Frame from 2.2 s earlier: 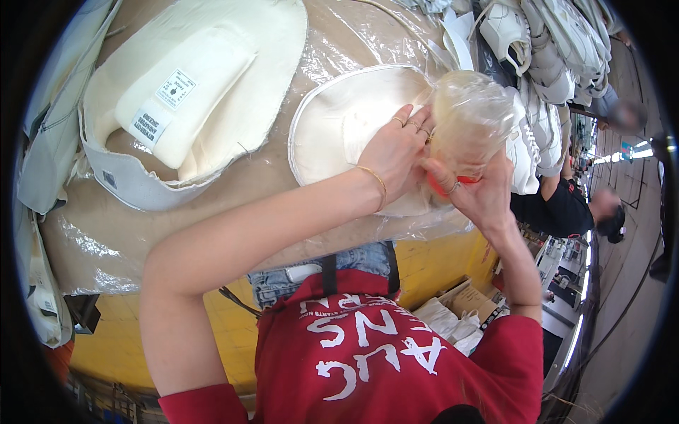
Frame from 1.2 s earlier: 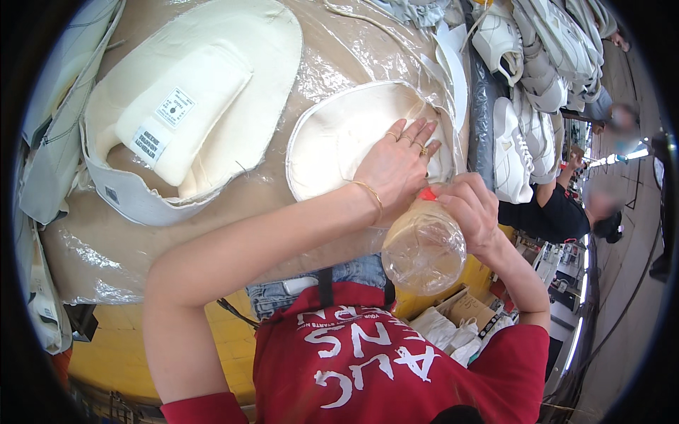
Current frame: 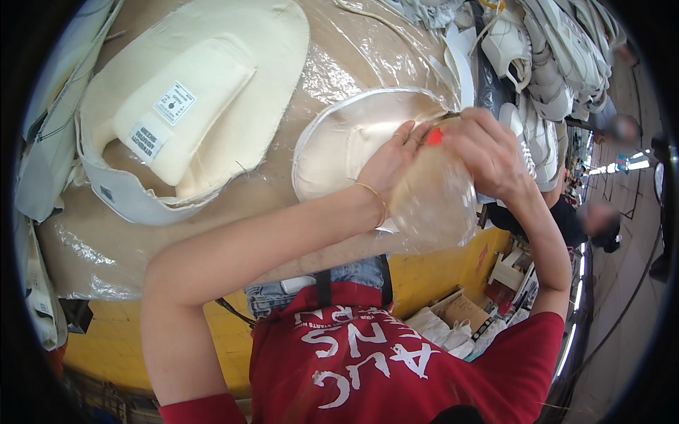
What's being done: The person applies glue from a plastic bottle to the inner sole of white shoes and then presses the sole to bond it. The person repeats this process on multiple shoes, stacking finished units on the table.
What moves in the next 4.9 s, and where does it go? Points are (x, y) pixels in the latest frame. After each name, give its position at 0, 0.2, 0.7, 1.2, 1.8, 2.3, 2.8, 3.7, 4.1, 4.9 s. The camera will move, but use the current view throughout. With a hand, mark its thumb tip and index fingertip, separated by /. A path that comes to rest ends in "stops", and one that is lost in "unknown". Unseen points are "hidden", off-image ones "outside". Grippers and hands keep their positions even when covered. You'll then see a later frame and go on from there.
plastic glue bottle with red label: (435, 189) (433, 114) (469, 153) (427, 223) (440, 171) (466, 146) (434, 223) (450, 138) (508, 175) (478, 166)
left hand: (428, 178)/(436, 156) (430, 185)/(428, 162) (422, 176)/(432, 146) (423, 177)/(436, 144) (423, 182)/(431, 149) (423, 179)/(433, 146) (417, 179)/(438, 143) (426, 187)/(437, 156) (425, 188)/(437, 146) (407, 191)/(437, 152)
right hand: (446, 161)/(441, 132) (428, 158)/(454, 107) (433, 172)/(468, 134) (444, 192)/(442, 188) (445, 175)/(452, 142) (435, 167)/(470, 128) (447, 192)/(446, 193) (428, 170)/(461, 128) (505, 156)/(505, 142) (444, 164)/(465, 111)

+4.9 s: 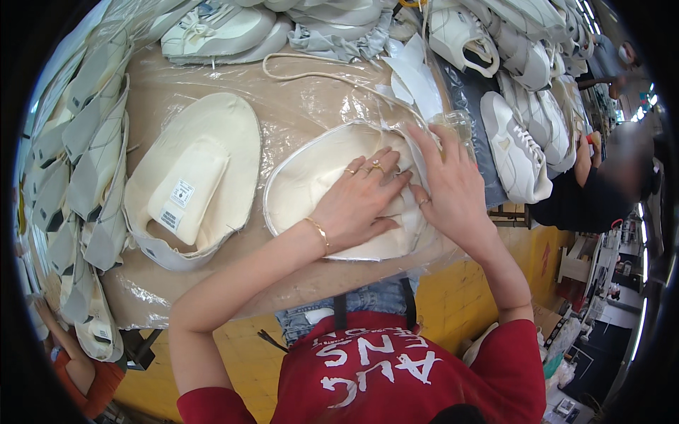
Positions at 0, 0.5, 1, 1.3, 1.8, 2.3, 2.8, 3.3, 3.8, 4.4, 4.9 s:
white shoe upper: (347, 191) (347, 193) (348, 195) (353, 197) (359, 209) outside (115, 18) (101, 56) stops
white shoe upper: (192, 182) (192, 182) (192, 182) (192, 182) (192, 182) (191, 184) (201, 181) (206, 181) (289, 169) (325, 190) (344, 209)
left hand: (394, 218)/(410, 174) (381, 214)/(393, 190) (393, 230)/(394, 196) (400, 232)/(397, 189) (349, 251)/(345, 222) (197, 215)/(182, 189) (210, 254)/(197, 242) (192, 246)/(185, 220) (325, 218)/(325, 208) (417, 192)/(394, 200) (401, 203)/(386, 217)
right hand: (422, 182)/(416, 126) (416, 162)/(399, 110) (414, 179)/(408, 113) (424, 176)/(422, 99) (373, 168)/(366, 134) outside outside (183, 43)/(210, 46) (391, 215)/(383, 180) (419, 195)/(414, 186) (447, 176)/(440, 178)

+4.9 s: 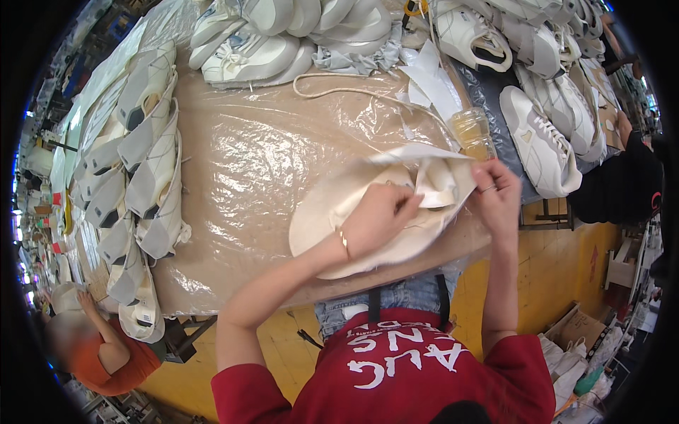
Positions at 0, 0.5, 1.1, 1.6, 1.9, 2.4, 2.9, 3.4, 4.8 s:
plastic glue bottle with red label: (475, 146) (475, 146) (475, 146) (475, 146) (475, 146) (475, 146) (475, 146) (475, 146) (575, 151)
white shoe upper: (377, 210) (363, 210) (364, 210) (368, 211) (370, 216) (370, 210) (375, 223) (381, 212) (391, 209)
left hand: (424, 200)/(413, 214) (410, 204)/(414, 171) (405, 167)/(404, 146) (398, 172)/(406, 164) (401, 175)/(411, 163) (409, 166)/(415, 157) (404, 186)/(405, 171) (443, 212)/(421, 169) (449, 213)/(429, 166)
right hand: (468, 172)/(463, 175) (433, 178)/(425, 161) (438, 185)/(422, 147) (449, 164)/(437, 147) (448, 186)/(433, 159) (455, 185)/(434, 153) (450, 210)/(430, 168) (450, 225)/(441, 168) (590, 172)/(577, 98)

